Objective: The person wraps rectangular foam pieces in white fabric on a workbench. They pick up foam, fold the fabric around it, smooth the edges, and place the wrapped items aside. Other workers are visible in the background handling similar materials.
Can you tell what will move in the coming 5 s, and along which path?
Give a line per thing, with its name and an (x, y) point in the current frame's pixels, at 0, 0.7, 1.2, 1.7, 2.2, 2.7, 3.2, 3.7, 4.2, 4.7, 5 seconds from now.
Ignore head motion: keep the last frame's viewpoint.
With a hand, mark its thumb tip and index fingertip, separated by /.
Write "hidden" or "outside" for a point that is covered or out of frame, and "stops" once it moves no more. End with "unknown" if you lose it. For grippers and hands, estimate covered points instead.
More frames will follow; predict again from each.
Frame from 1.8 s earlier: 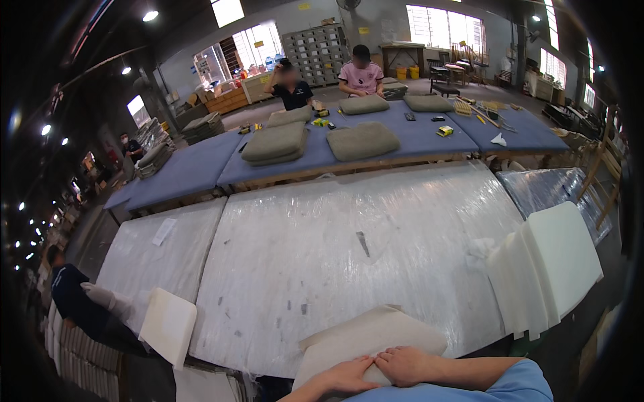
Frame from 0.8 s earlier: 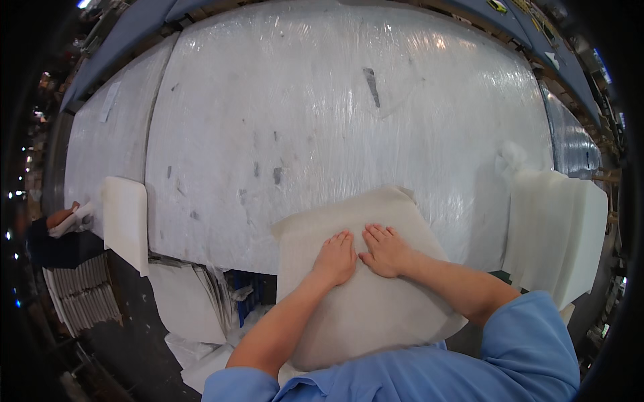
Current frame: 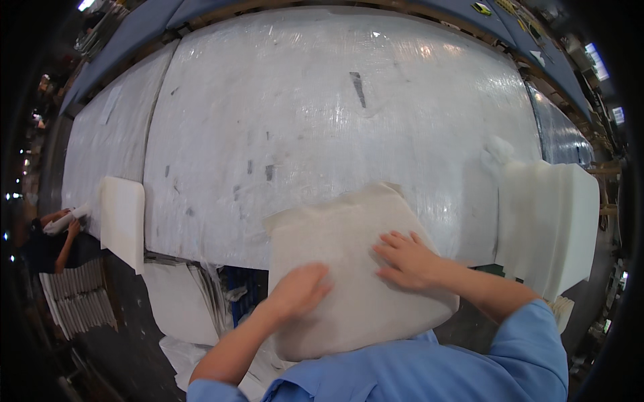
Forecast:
fabric-covered off-white cushion: (354, 273) (358, 247) (352, 239) (383, 279) (405, 325) (361, 299) (323, 275) (341, 354) outside outside outside
left hand: (328, 286)/(324, 269) (323, 255)/(304, 236) (321, 240)/(304, 226) (288, 260)/(283, 245) (221, 238)/(239, 230) (206, 234)/(239, 224) (241, 264)/(259, 248) (300, 327)/(288, 301) outside outside outside
right hand: (382, 272)/(379, 248) (382, 250)/(393, 218) (374, 231)/(384, 203) (409, 215)/(402, 208) (476, 197)/(436, 204) (460, 157)/(428, 172) (415, 160)/(394, 172) (259, 241)/(263, 249) (283, 390)/(286, 382) outside outside

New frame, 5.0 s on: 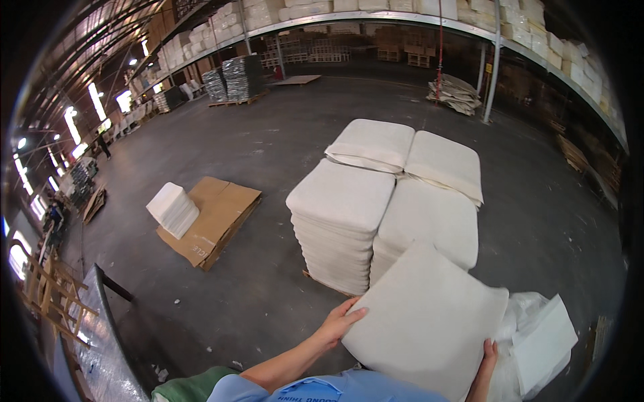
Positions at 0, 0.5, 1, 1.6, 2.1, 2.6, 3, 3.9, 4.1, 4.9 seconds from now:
fabric-covered off-white cushion: (425, 324) (346, 152) (317, 157) (319, 169) (311, 197) (311, 197) hidden hidden hidden hidden
left hand: (367, 308)/(365, 300) (286, 181)/(288, 181) (297, 190)/(295, 193) (303, 190)/(294, 191) (309, 293)/(308, 298) (286, 378)/(287, 375) outside unknown
right hand: (490, 337)/(486, 331) (419, 165)/(419, 167) (391, 187)/(398, 198) (401, 190)/(399, 197) (384, 186)/(380, 197) (331, 194)/(336, 178) (241, 387)/(233, 384) outside outside outside

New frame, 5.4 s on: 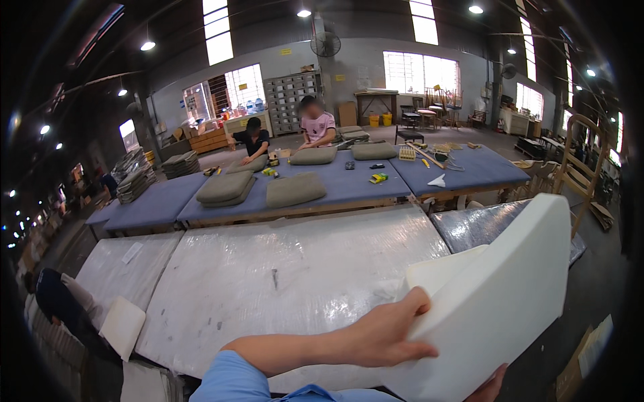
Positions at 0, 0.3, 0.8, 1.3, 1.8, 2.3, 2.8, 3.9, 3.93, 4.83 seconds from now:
white foam pad: (488, 307) (400, 325) (281, 343) (261, 342) (270, 343) (266, 338) (190, 302) (248, 350) (248, 351) (281, 342)
left hand: (431, 348)/(421, 310) (318, 352)/(323, 323) (277, 379)/(287, 379) (276, 392)/(277, 399) (235, 366)/(230, 364) (238, 363)/(237, 362) (202, 330)/(213, 308) (215, 324)/(215, 321) (216, 325)/(216, 323) (250, 371)/(234, 354)
right hand: (504, 363)/(491, 355) (466, 363)/(485, 340) (323, 314)/(325, 297) (288, 307)/(289, 300) (315, 372)/(327, 367) (299, 360)/(314, 355) (210, 346)/(223, 328) (321, 351)/(306, 349) (322, 351)/(307, 350) (318, 360)/(327, 360)

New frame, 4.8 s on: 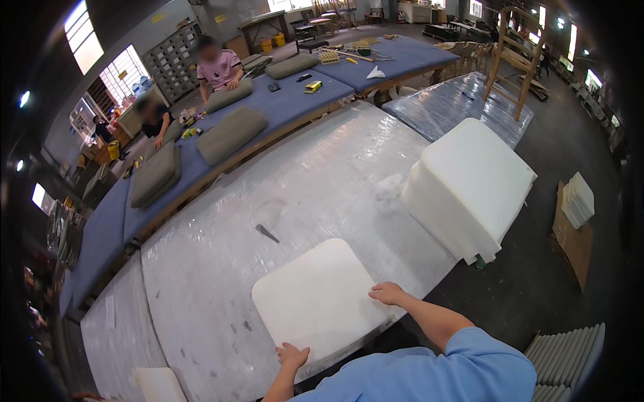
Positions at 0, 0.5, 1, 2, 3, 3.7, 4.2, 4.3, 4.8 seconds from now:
wad of white fiber batting: (388, 189) (388, 189) (369, 189) (359, 247) (382, 261) (372, 257) (372, 253) (371, 253) (382, 257)
left hand: (310, 349)/(280, 343) (357, 330)/(322, 324) (358, 333)/(324, 328) (331, 274)/(327, 262) (372, 269)/(372, 253) (361, 285)/(363, 270) (376, 256)/(368, 244) (374, 251)/(365, 248) (384, 266)/(377, 243)
right hand: (368, 296)/(373, 289) (376, 211)/(384, 202) (368, 201)/(369, 197) (393, 215)/(389, 206) (388, 220)/(384, 236) (384, 206)/(381, 214) (377, 253)/(374, 252) (383, 253)/(380, 250) (390, 256)/(386, 257)

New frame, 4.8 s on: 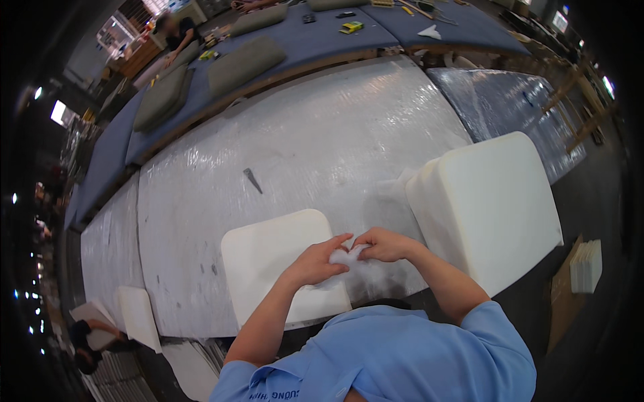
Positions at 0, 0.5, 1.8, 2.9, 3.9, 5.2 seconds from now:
wad of white fiber batting: (348, 258) (332, 260) (276, 270) (304, 260) (297, 254) (299, 247)
left hand: (346, 269)/(351, 238) (331, 264)/(333, 261) (270, 269)/(276, 268) (308, 259)/(314, 252) (294, 249)/(294, 250) (290, 232)/(297, 232)
right hand: (360, 258)/(357, 256) (345, 264)/(338, 250) (316, 196)/(316, 190) (318, 230)/(318, 218) (314, 227)/(309, 233) (323, 224)/(324, 224)

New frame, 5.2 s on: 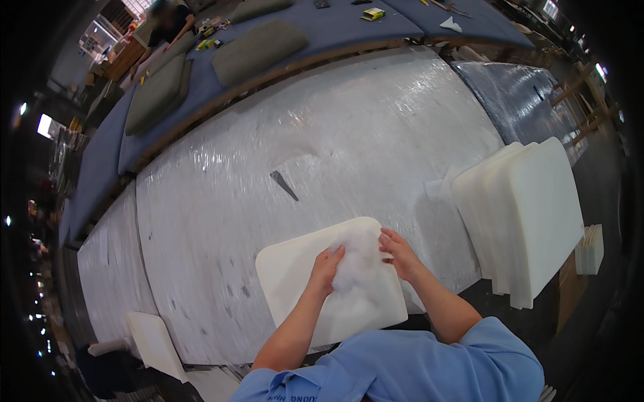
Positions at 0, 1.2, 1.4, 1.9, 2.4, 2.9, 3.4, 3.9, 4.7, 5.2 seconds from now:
wad of white fiber batting: (354, 263) (358, 255) (357, 256) (356, 255) (355, 258) (354, 262) (366, 278) (335, 273) (353, 308) (374, 325)
left hand: (344, 248)/(348, 245) (358, 236)/(357, 232) (357, 236)/(357, 232) (356, 237)/(354, 231) (356, 241)/(353, 233) (354, 240)/(351, 232) (366, 263)/(366, 256) (320, 259)/(324, 242) (342, 294)/(348, 289) (376, 308)/(383, 306)
right hand: (381, 236)/(377, 234) (378, 216)/(381, 215) (368, 218)/(363, 225) (361, 209)/(357, 215) (380, 194)/(373, 197) (389, 221)/(385, 222) (356, 223)/(354, 211) (353, 255)/(350, 256) (368, 304)/(366, 306) (378, 313)/(381, 318)

